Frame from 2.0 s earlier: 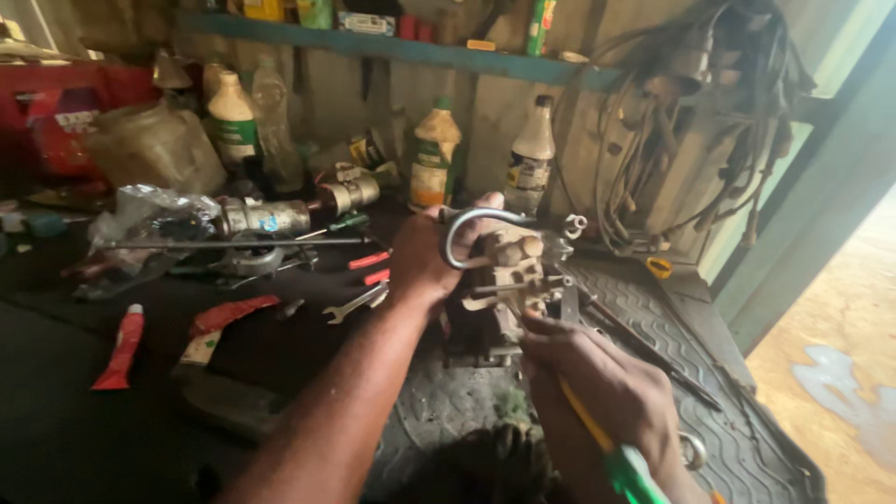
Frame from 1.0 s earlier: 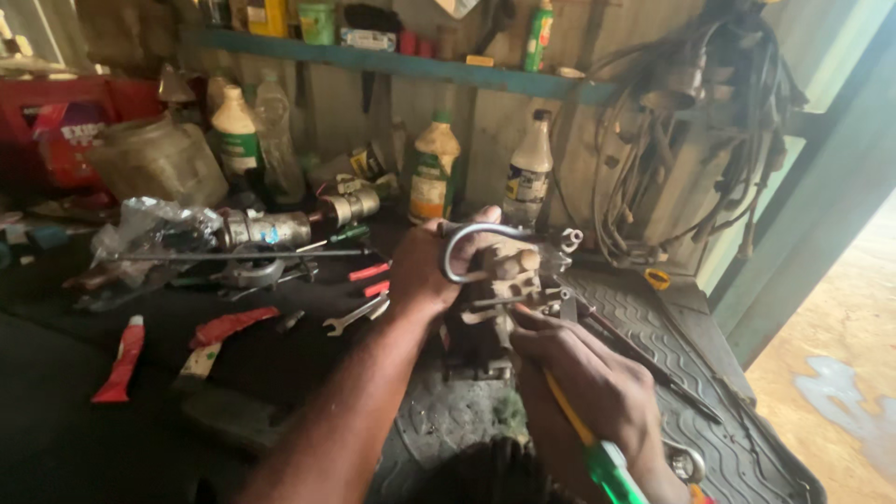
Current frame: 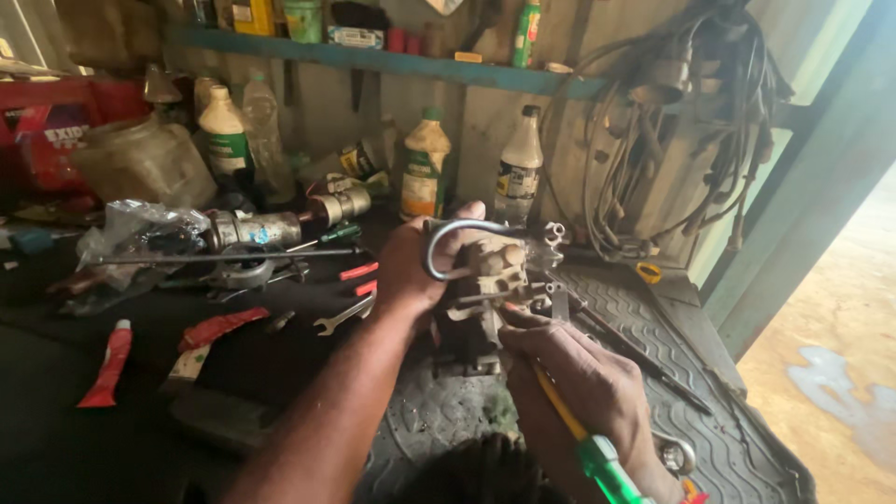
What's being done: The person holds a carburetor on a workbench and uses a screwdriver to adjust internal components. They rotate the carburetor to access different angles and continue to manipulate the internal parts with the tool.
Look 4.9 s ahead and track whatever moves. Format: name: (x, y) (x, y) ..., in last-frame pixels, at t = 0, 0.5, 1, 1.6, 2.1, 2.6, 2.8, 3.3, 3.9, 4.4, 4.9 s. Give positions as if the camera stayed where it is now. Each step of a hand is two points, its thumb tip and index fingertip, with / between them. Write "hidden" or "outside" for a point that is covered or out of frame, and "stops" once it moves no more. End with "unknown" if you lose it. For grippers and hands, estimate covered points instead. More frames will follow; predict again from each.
green-handled screwdriver: (578, 433) (655, 451) (699, 384) (711, 362) (698, 352) (688, 362) (715, 356) (680, 366) (734, 356) (651, 417) (680, 425)
left hand: (474, 217)/(474, 242) (476, 215)/(472, 240) (480, 221)/(482, 222) (481, 217)/(474, 240) (481, 218)/(476, 243) (476, 218)/(469, 236) (478, 220)/(474, 227) (477, 217)/(480, 220) (489, 217)/(467, 245) (479, 214)/(468, 243) (479, 218)/(472, 236)
right hand: (521, 370)/(514, 350) (555, 371)/(550, 358) (587, 344)/(580, 351) (606, 329)/(589, 331) (610, 328)/(592, 330) (581, 344)/(575, 337) (605, 335)/(596, 325) (587, 340)/(573, 343) (606, 334)/(591, 335) (532, 374)/(529, 357) (555, 373)/(552, 347)

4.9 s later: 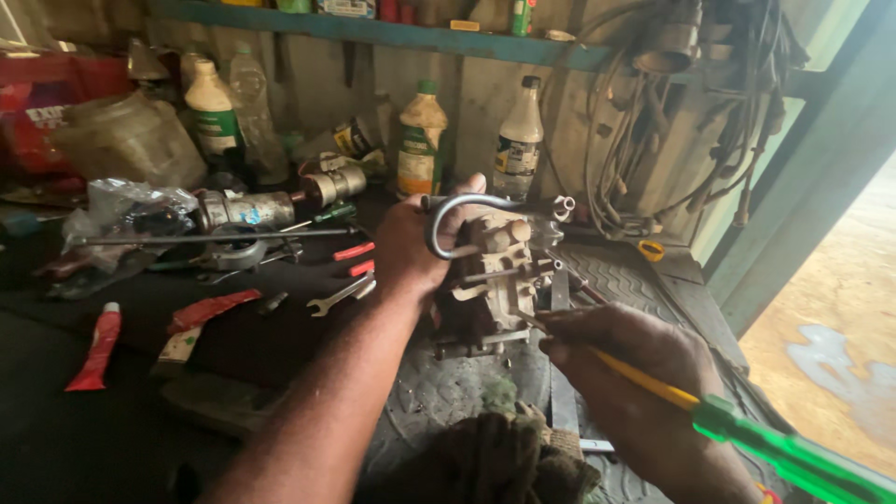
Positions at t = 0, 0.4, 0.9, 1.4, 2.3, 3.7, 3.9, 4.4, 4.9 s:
green-handled screwdriver: (687, 402) (642, 362) (643, 347) (682, 353) (634, 377) (608, 391) (630, 382) (580, 394) (590, 398)
left hand: (478, 192)/(472, 213) (483, 188)/(469, 221) (488, 185)/(474, 219) (483, 190)/(470, 219) (487, 191)/(465, 223) (470, 202)/(466, 208) (470, 204)/(473, 201) (477, 199)/(479, 207) (473, 193)/(470, 193)
right hand: (558, 351)/(555, 325) (541, 321)/(542, 304) (540, 302)/(553, 297) (565, 306)/(552, 304) (533, 315)/(545, 305) (527, 312)/(537, 305) (547, 300)/(558, 298) (520, 321)/(543, 319) (520, 328)/(533, 319)

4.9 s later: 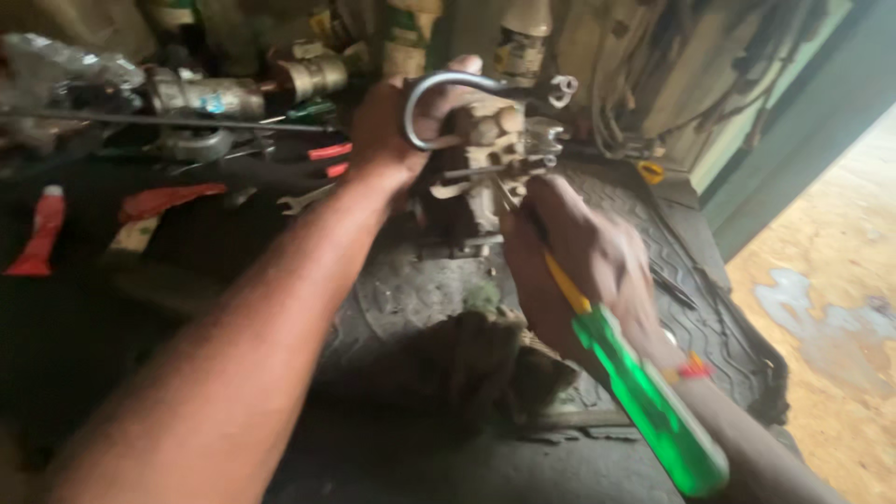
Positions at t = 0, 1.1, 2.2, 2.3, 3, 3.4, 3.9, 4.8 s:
green-handled screwdriver: (580, 304) (568, 374) (540, 381) (531, 337) (585, 303) (609, 288) (598, 314) (564, 360)
left hand: (469, 73)/(464, 82) (468, 73)/(459, 106) (464, 78)/(444, 120) stops
right hand: (512, 227)/(527, 219) (502, 271)/(517, 258) (512, 280)/(533, 273) (506, 264)/(530, 258) (508, 229)/(518, 220) (514, 218)/(517, 227) (506, 260)/(516, 249) (497, 277)/(519, 270)

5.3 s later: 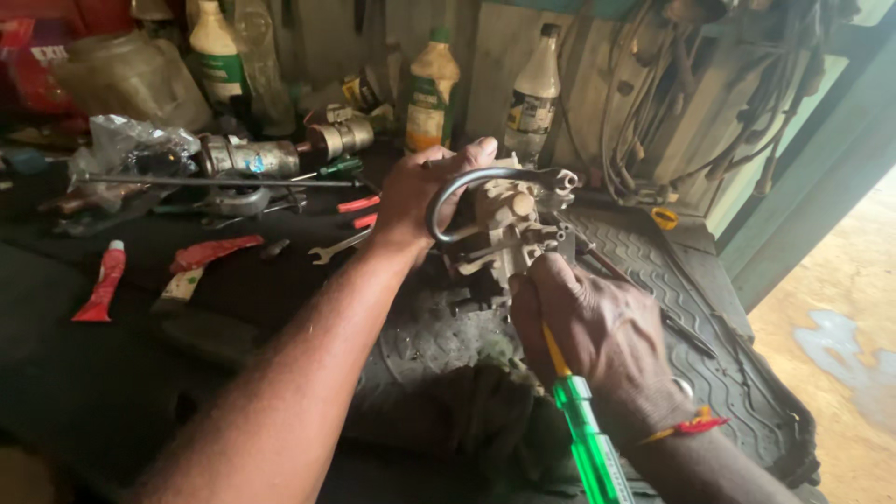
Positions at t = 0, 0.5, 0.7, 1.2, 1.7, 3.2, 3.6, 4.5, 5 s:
metal carburetor with curved hose: (505, 228) (496, 232) (498, 238) (523, 228) (522, 225) (568, 193) (555, 227) (556, 228) (550, 225)
green-handled screwdriver: (563, 370) (578, 380) (606, 388) (662, 351) (642, 346) (663, 329) (652, 366) (639, 358) (588, 327)
left hand: (480, 147)/(473, 181) (478, 148)/(485, 168) (481, 146)/(481, 171) (500, 143)/(488, 168) (518, 156)/(505, 154) (633, 221)/(553, 127) (581, 199)/(565, 154) (574, 199)/(568, 160) (577, 204)/(562, 162)
right hand: (520, 305)/(541, 312) (517, 309)/(538, 312) (527, 307)/(552, 310) (566, 266)/(561, 288) (559, 250)/(560, 259) (600, 241)/(595, 259) (580, 257)/(591, 270) (568, 271)/(587, 279) (562, 278)/(583, 285)

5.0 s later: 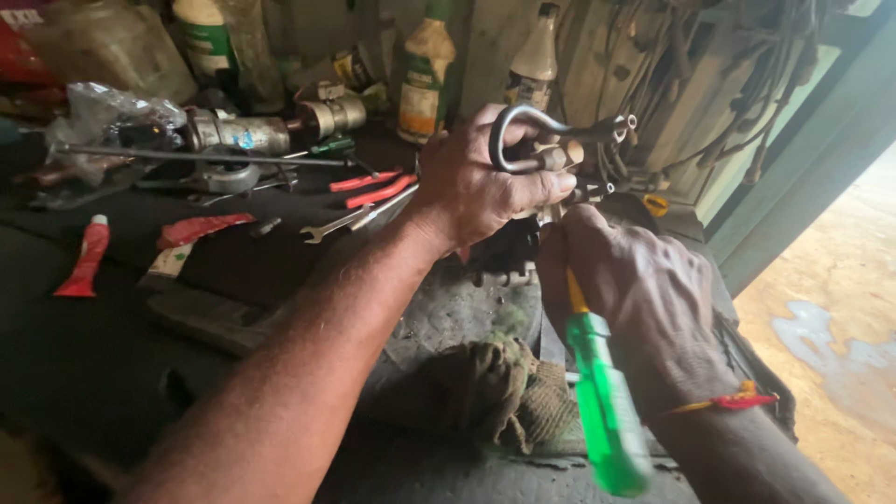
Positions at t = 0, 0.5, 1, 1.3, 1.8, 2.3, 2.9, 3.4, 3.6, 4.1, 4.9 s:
green-handled screwdriver: (580, 308) (571, 321) (574, 357) (633, 327) (704, 303) (684, 314) (659, 292) (610, 322) (623, 317) (635, 316) (719, 294)
left hand: (572, 186)/(557, 145) (563, 185)/(550, 142) (564, 179)/(549, 131) (560, 192)/(553, 143) (550, 187)/(553, 145) (552, 184)/(551, 138) (556, 180)/(560, 146) (571, 183)/(558, 136) (579, 180)/(558, 135) (574, 184)/(557, 138) (562, 188)/(552, 134)
right hand: (555, 259)/(576, 267) (565, 271)/(571, 288) (551, 286)/(571, 296) (563, 244)/(575, 262) (602, 229)/(587, 281) (589, 241)/(585, 288) (577, 216)/(572, 258) (561, 237)/(585, 252) (574, 258)/(592, 274) (579, 251)/(593, 268) (605, 272)/(595, 255)

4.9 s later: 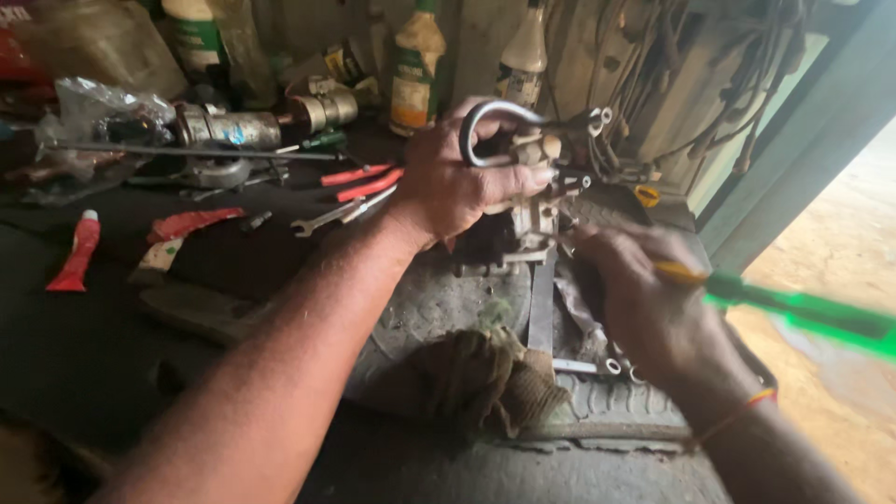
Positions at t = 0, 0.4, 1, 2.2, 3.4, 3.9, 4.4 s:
metal carburetor with curved hose: (525, 204) (523, 201) (513, 198) (517, 205) (572, 236) (527, 207) (492, 194)
green-handled screwdriver: (696, 279) (694, 279) (688, 286) (646, 315) (751, 272) (791, 277) (639, 339)
left hand: (541, 177)/(531, 123) (526, 171)/(525, 123) (531, 172)/(522, 116) (529, 180)/(526, 126) (595, 336)/(632, 279) (531, 249)/(548, 167) (500, 203)/(499, 127)
right hand: (585, 259)/(575, 243) (586, 231)/(583, 278) (584, 233)/(579, 253) (567, 260)/(575, 284) (680, 237)/(682, 269) (668, 241)/(651, 273) (546, 273)/(548, 269)

